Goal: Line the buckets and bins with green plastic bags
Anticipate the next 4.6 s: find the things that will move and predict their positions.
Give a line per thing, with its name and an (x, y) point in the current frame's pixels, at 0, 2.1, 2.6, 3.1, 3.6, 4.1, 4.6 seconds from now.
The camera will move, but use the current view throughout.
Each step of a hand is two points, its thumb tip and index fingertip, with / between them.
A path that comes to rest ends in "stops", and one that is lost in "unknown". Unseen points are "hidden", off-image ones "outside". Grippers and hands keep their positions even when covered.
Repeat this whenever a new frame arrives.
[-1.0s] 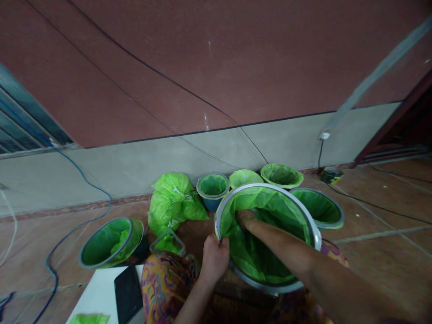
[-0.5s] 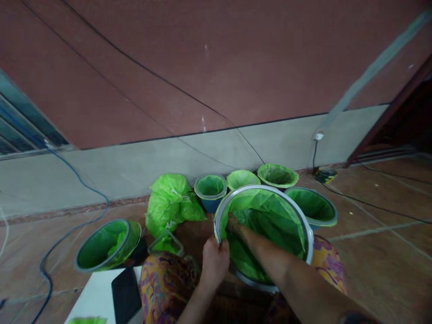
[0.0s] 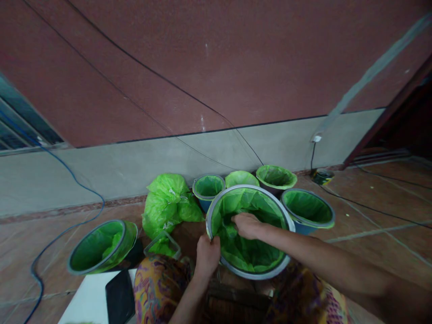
gray-rimmed bucket: (250, 231) (261, 213) stops
green plastic liner: (250, 236) (263, 212) stops
blue plastic bin: (105, 249) (105, 249) (105, 249) (105, 249) (105, 242) (140, 211) (213, 225)
gray bin rim ring: (97, 247) (97, 247) (97, 247) (97, 247) (103, 239) (139, 208) (213, 221)
green drawstring bag: (107, 247) (107, 247) (107, 247) (107, 247) (107, 243) (141, 210) (213, 226)
left hand: (216, 239)/(220, 243) (197, 210)/(197, 211) (123, 249)/(123, 248) (82, 271)/(82, 277) (86, 265)/(86, 267) (110, 229)/(107, 229) (195, 234)/(197, 234)
right hand: (235, 226)/(234, 225) (242, 205)/(242, 205) (175, 234)/(174, 236) (131, 243)/(131, 243) (121, 241)/(122, 241) (165, 210)/(167, 212) (231, 225)/(229, 227)

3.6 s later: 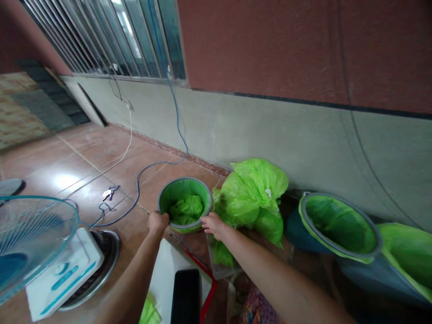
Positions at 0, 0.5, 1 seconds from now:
blue plastic bin: (185, 206) (264, 231) outside
gray bin rim ring: (185, 202) (270, 230) outside
green drawstring bag: (186, 207) (264, 229) outside
left hand: (166, 218)/(165, 218) (221, 246)/(213, 235) (314, 311)/(312, 307)
right hand: (200, 219)/(200, 219) (318, 270)/(321, 276) outside

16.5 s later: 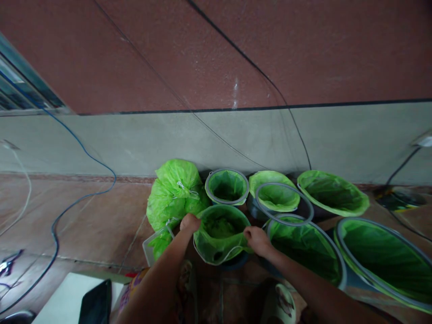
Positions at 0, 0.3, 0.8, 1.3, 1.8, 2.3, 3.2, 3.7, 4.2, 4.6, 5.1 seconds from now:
right hand: (247, 235)/(244, 239) (250, 229)/(251, 230) (249, 240)/(248, 235) (251, 235)/(245, 232) (246, 229)/(242, 222) (244, 230)/(245, 224) (241, 220)/(238, 222) (240, 226)/(235, 228) (233, 228)/(235, 220) (255, 217)/(251, 219) (257, 227)/(253, 220)

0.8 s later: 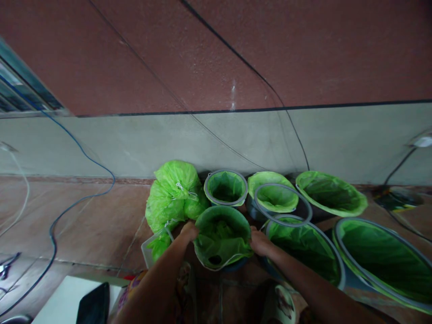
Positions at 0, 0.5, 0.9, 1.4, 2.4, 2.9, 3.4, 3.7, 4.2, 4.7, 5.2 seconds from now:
left hand: (202, 229)/(199, 234) (197, 225)/(197, 228) (200, 225)/(201, 226) (206, 222)/(201, 227) (205, 220)/(197, 220) (199, 226)/(198, 223) unknown
right hand: (248, 241)/(247, 236) (250, 236)/(244, 233) (245, 230)/(241, 224) (243, 231)/(244, 225) (240, 221)/(237, 223) (238, 227)/(234, 230) (232, 229)/(234, 221) (254, 218)/(250, 220) (256, 228)/(252, 221) (245, 234)/(240, 224) (240, 221)/(235, 216)

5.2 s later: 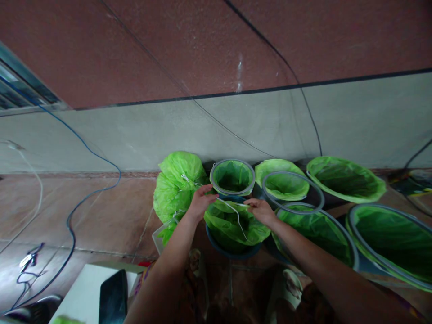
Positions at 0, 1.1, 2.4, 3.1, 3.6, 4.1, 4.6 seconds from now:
green drawstring bag: (236, 223) (236, 223) (242, 221) (246, 228) (242, 228) (235, 229) (232, 228)
right hand: (248, 210)/(243, 205) (245, 206)/(243, 208) (246, 202)/(243, 203) (245, 181)/(242, 182) (236, 192)/(233, 192) (240, 206)/(237, 196) (238, 242)/(239, 249)

